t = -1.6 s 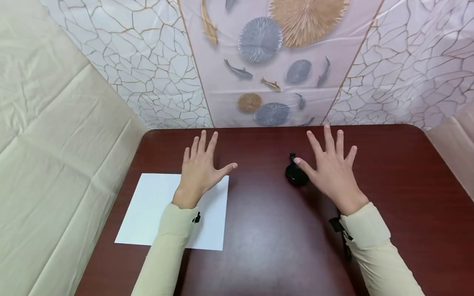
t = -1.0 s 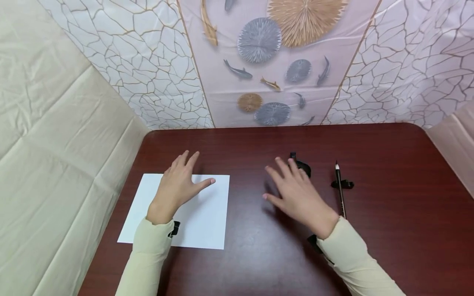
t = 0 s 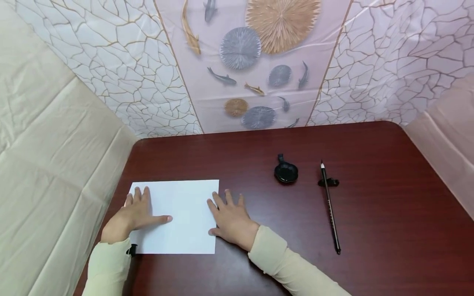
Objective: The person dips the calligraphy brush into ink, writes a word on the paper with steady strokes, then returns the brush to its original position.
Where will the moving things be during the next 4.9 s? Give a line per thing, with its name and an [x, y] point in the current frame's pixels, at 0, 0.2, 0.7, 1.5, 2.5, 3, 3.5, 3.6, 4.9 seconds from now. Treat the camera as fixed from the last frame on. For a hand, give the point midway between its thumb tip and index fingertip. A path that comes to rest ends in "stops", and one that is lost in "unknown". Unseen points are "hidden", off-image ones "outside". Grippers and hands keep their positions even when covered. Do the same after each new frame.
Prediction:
white sheet of paper: [170, 215] [170, 215] [173, 218] [187, 222] [212, 224] [228, 227] [241, 228] [244, 228] [263, 224]
left hand: [164, 201] [164, 202] [168, 203] [180, 207] [202, 211] [212, 222] [216, 234] [217, 235] [223, 226]
right hand: [214, 215] [214, 215] [217, 220] [232, 225] [259, 226] [276, 227] [291, 229] [295, 229] [314, 226]

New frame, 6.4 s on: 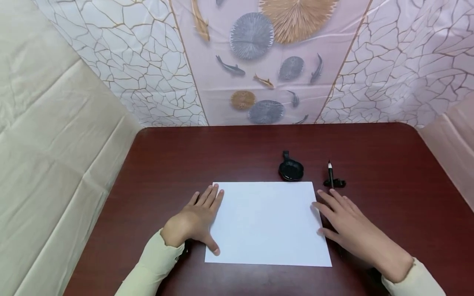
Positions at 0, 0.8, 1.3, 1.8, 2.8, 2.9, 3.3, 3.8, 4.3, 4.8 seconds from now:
black calligraphy brush: [333, 188] [333, 188] [333, 188] [321, 209] [341, 164] [337, 157] [324, 148] [320, 149] [316, 150] [317, 154]
right hand: [319, 217] [344, 205] [341, 201] [339, 200] [329, 170] [325, 162] [314, 156] [312, 156] [310, 159] [312, 162]

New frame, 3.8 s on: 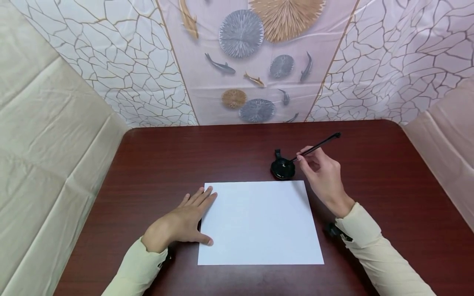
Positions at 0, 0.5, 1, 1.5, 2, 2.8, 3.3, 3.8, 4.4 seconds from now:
black calligraphy brush: [313, 149] [309, 150] [309, 154] [313, 156] [307, 161] [265, 186] [238, 192] [232, 193] [229, 206]
right hand: [304, 154] [301, 157] [303, 160] [307, 158] [306, 161] [274, 175] [240, 193] [234, 196] [230, 211]

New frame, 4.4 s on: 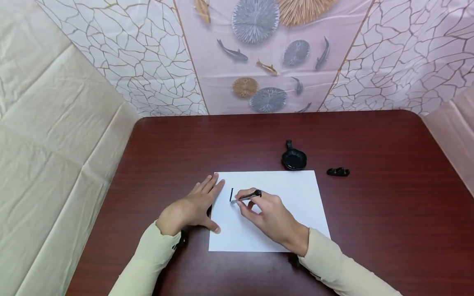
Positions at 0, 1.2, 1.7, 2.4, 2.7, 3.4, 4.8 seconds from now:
black calligraphy brush: [246, 197] [252, 186] [254, 194] [255, 210] [256, 210] [263, 177] [276, 185]
right hand: [242, 203] [247, 190] [248, 198] [251, 215] [252, 214] [259, 183] [266, 187]

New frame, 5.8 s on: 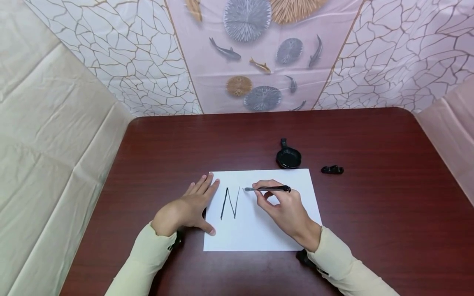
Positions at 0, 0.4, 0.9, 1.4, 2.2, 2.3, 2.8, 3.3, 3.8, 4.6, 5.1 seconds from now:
black calligraphy brush: [267, 188] [268, 197] [269, 206] [273, 202] [281, 173] [282, 174] [288, 177] [292, 181] [294, 181] [293, 185] [288, 186]
right hand: [260, 190] [263, 201] [264, 211] [266, 206] [273, 177] [274, 177] [278, 179] [280, 180] [282, 182] [282, 185] [279, 186]

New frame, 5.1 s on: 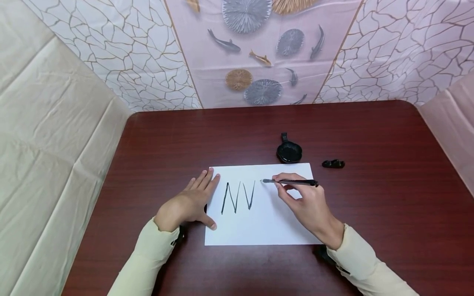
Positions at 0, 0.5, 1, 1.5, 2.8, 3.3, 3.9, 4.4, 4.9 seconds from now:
black calligraphy brush: [289, 182] [289, 203] [299, 200] [309, 182] [302, 175] [306, 180] [302, 170] [300, 172] [315, 175]
right hand: [279, 182] [278, 204] [284, 198] [296, 183] [292, 180] [292, 186] [291, 173] [290, 174] [305, 178]

